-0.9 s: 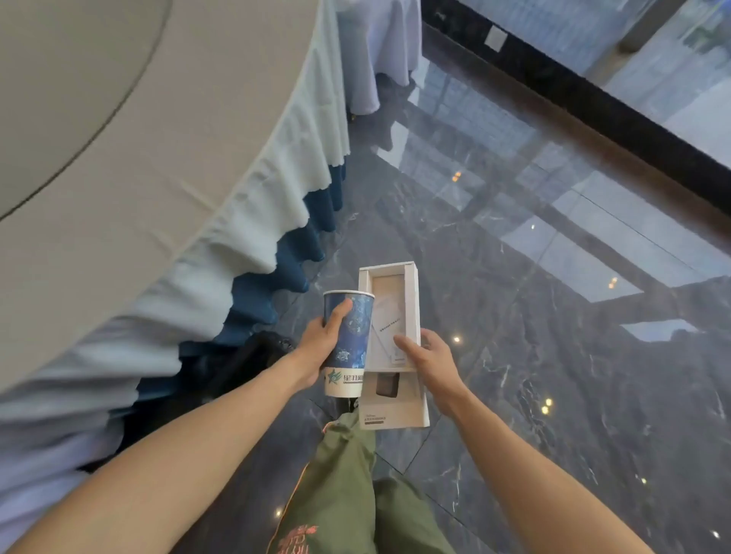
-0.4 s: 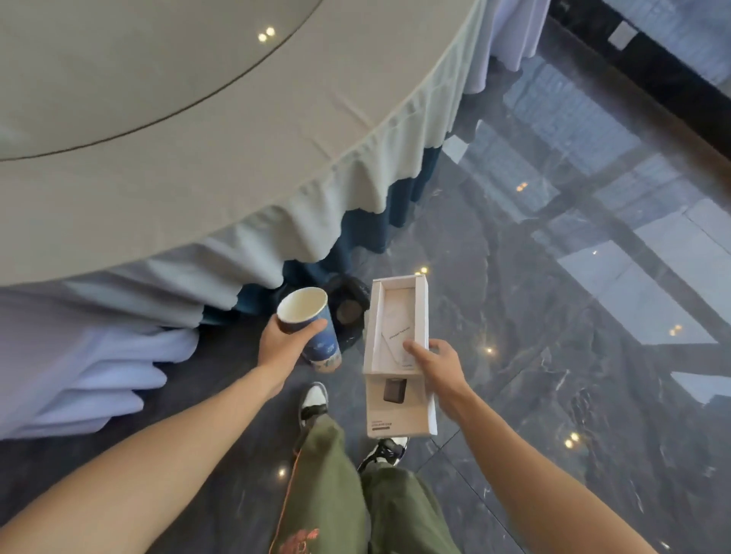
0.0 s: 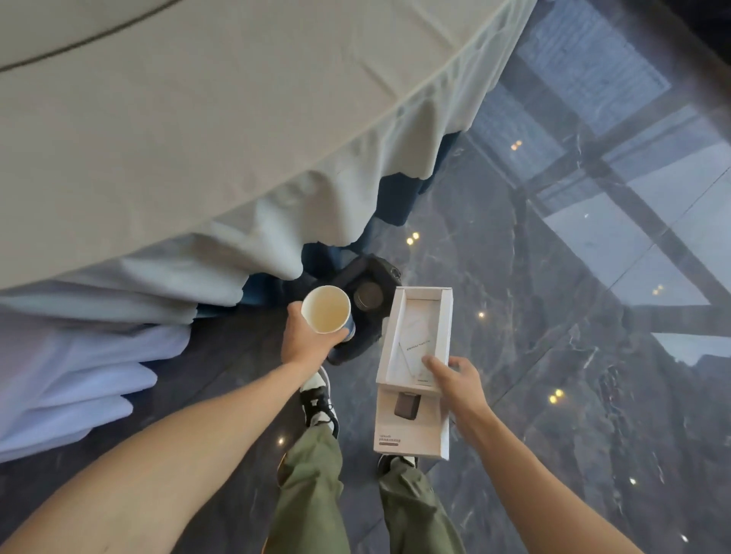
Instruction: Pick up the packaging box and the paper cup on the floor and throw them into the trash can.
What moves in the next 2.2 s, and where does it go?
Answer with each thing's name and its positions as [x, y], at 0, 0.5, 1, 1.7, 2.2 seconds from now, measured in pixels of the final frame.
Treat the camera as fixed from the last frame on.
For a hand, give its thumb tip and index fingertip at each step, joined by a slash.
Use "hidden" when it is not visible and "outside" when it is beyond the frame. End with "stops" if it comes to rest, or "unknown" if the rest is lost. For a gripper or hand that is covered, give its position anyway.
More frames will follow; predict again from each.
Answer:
white inner packaging tray: [416, 338] [395, 331] [362, 330] [352, 320] [350, 293]
white packaging box with power bank picture: [411, 415] [386, 402] [346, 390] [303, 377] [348, 344]
left hand: [351, 335]/[312, 312] [351, 332]/[341, 342] [343, 333]/[346, 352] [292, 360]/[294, 365] [333, 334]/[333, 339]
right hand: [425, 356]/[436, 362] [403, 348]/[410, 354] [377, 339]/[374, 355] [377, 333]/[377, 337] [361, 350]/[355, 349]

